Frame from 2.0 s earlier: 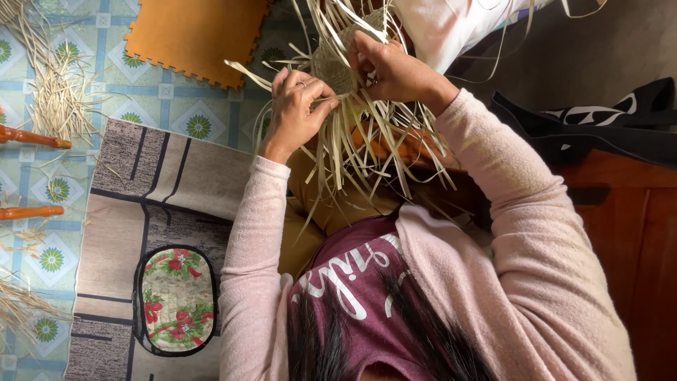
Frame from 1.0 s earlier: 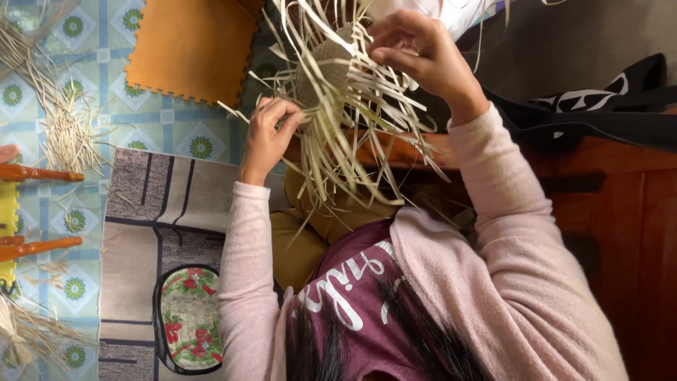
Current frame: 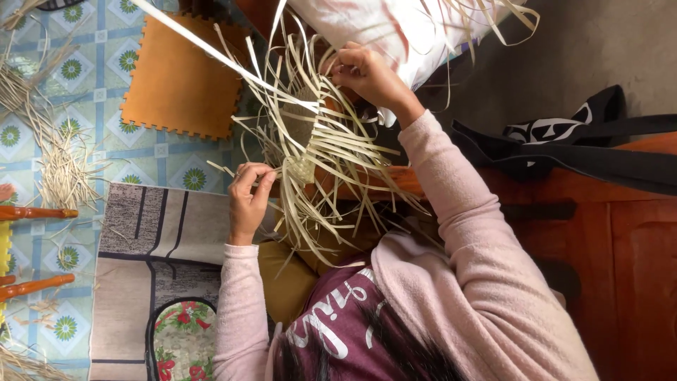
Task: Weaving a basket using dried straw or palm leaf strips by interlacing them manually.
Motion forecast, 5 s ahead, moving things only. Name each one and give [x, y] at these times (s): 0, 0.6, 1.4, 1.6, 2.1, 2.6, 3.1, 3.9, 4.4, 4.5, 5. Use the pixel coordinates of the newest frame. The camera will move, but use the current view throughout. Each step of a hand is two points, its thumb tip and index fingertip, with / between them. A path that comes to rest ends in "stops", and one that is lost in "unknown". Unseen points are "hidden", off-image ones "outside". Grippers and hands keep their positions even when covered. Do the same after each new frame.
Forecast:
partly woven palm-strip basket: [304, 129] [303, 128] [297, 130] [298, 130] [305, 133] [302, 133] [304, 136] [300, 138] [330, 142] [333, 140] [320, 140]
left hand: [272, 174]/[272, 176] [290, 176]/[286, 172] [314, 179]/[310, 162] [286, 161]/[301, 157] [324, 161]/[313, 174] [301, 164]/[298, 174] [305, 163]/[305, 175] [300, 166]/[303, 177] [322, 162]/[314, 183] [308, 160]/[327, 146] [303, 160]/[310, 164]
right hand: [333, 80]/[329, 78] [321, 68]/[324, 71] [326, 70]/[329, 77] [326, 70]/[330, 79] [331, 69]/[327, 75] [349, 76]/[357, 78] [342, 10]/[357, 17] [315, 77]/[322, 81] [348, 75]/[347, 73] [349, 78]/[351, 75] [356, 113]/[348, 119]

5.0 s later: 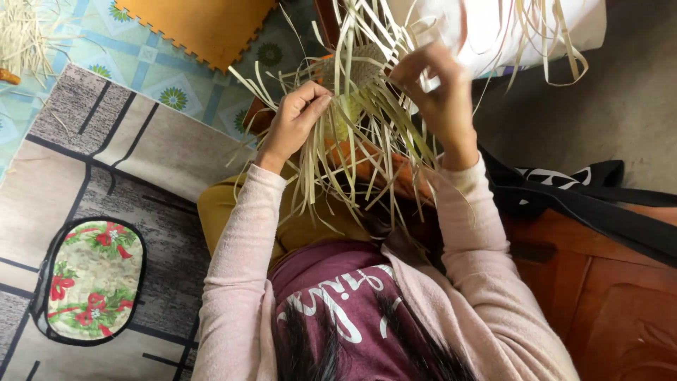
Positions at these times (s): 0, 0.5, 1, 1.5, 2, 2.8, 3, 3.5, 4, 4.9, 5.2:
partly woven palm-strip basket: [357, 85] [344, 81] [345, 84] [354, 76] [355, 76] [349, 73] [352, 83] [345, 93] [358, 86] [361, 88] [365, 92]
left hand: [330, 98]/[333, 107] [334, 107]/[336, 107] [335, 99]/[327, 109] [329, 95]/[327, 108] [341, 104]/[339, 111] [338, 103]/[339, 104] [338, 112]/[334, 117] [335, 120]/[328, 125] [370, 121]/[359, 98] [378, 122]/[380, 104] [384, 105]/[377, 111]
right hand: [406, 71]/[399, 71] [362, 93]/[359, 93] [348, 101]/[351, 104] [378, 95]/[369, 104] [352, 83]/[352, 85] [339, 112]/[341, 102] [348, 128]/[351, 133] [417, 70]/[424, 69] [385, 124]/[395, 114] [406, 127]/[408, 98] [448, 108]/[430, 73]

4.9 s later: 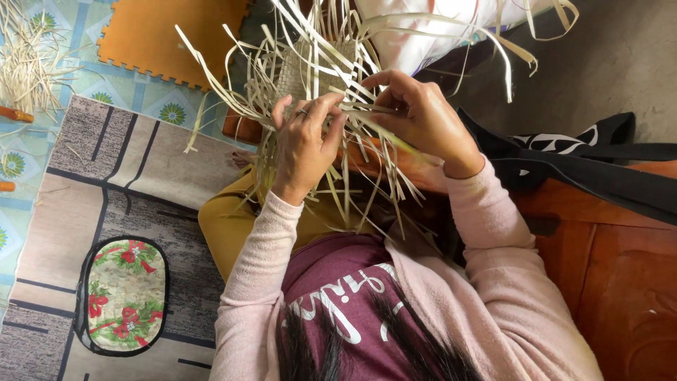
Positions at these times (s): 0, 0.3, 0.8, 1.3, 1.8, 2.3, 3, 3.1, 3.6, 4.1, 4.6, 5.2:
partly woven palm-strip basket: [317, 85] [317, 89] [292, 105] [270, 116] [298, 103] [319, 100] [299, 108] [293, 103] [293, 106] [303, 101] [290, 102] [291, 116]
left hand: [345, 116]/[342, 97] [345, 98]/[344, 104] [282, 53]/[297, 74] [232, 72]/[221, 115] [305, 106]/[285, 130] [313, 103]/[292, 130] [279, 111]/[267, 133] [270, 110]/[256, 131] [265, 114]/[256, 135] [269, 113]/[261, 132] [252, 106]/[236, 129] [280, 189]/[274, 185]
right hand: [369, 118]/[365, 88] [391, 96]/[368, 61] [331, 142]/[346, 121] [319, 154]/[329, 118] [359, 134]/[371, 105] [295, 160]/[314, 143] [375, 91]/[385, 94] [382, 76]/[381, 81] [367, 71]/[361, 39] [346, 52]/[361, 55] [344, 74]/[341, 67] [366, 86]/[365, 84]

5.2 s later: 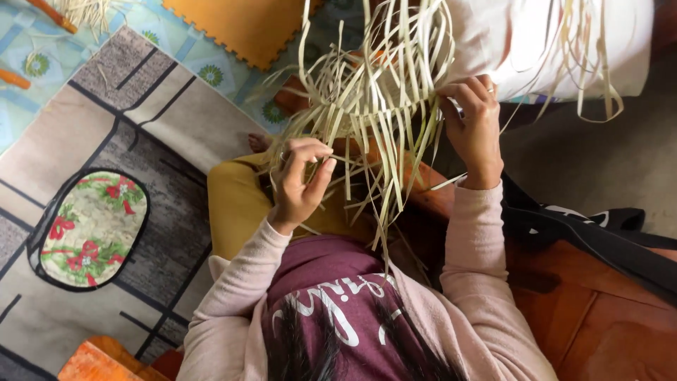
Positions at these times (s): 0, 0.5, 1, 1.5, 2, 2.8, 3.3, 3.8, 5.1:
left hand: [333, 158]/[330, 152] [339, 147]/[345, 148] [339, 136]/[345, 142] [357, 141]/[356, 143] [365, 138]/[368, 139] [364, 123]/[367, 130] [369, 126]/[372, 129] [374, 137]/[375, 143] [409, 136]/[414, 76]
right hand: [437, 97]/[438, 95] [431, 104]/[430, 102] [429, 107]/[430, 106] [424, 109]/[423, 110] [421, 110]/[421, 109] [409, 122]/[407, 129] [406, 112]/[412, 113] [380, 123]/[388, 122] [394, 127]/[396, 126]

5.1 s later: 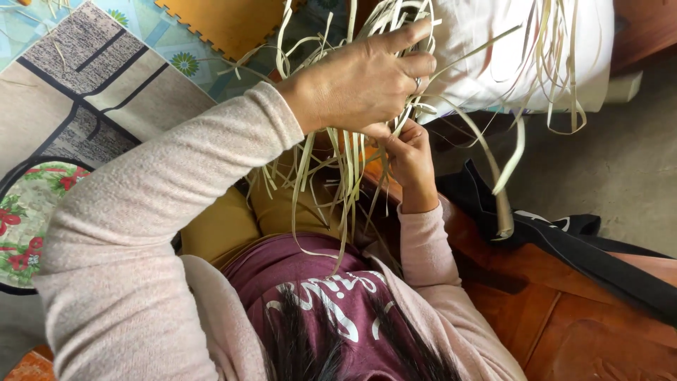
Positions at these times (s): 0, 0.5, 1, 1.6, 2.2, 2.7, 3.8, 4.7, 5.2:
partly woven palm-strip basket: [357, 111] [340, 100] [342, 102] [341, 94] [343, 97] [399, 83] [367, 71] [373, 72] [365, 73]
left hand: [393, 141]/[400, 82] [300, 66]/[270, 65] [344, 113]/[344, 114] [311, 99]/[309, 104] [309, 116]/[306, 122] [377, 96]/[377, 97] [352, 93]/[355, 91] [349, 105]/[352, 107] [346, 105]/[351, 101]
right hand: [378, 131]/[379, 131] [376, 129]/[380, 128] [364, 133]/[368, 129] [367, 127]/[371, 119] [380, 116]/[386, 110] [433, 105]/[436, 102] [358, 74]/[379, 93] [359, 102]/[369, 104] [335, 134]/[346, 134]

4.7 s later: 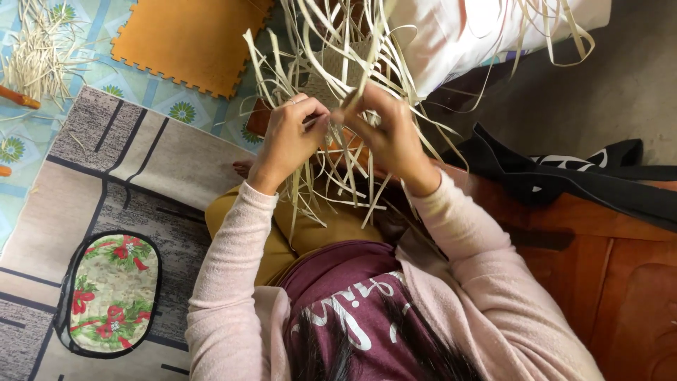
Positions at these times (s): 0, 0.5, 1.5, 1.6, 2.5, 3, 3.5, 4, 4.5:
left hand: [328, 119]/[331, 120] [325, 120]/[329, 114] [324, 112]/[322, 112] [328, 114]/[328, 111] [328, 112]/[324, 115] [320, 108]/[320, 111] [338, 114]/[330, 118] stops
right hand: [333, 118]/[343, 117] [321, 154]/[333, 151] [349, 98]/[340, 85] [343, 111]/[339, 101] [344, 113]/[352, 114] [328, 122]/[330, 115] [338, 90]/[344, 105] [324, 83]/[332, 87] [360, 79]/[362, 94]

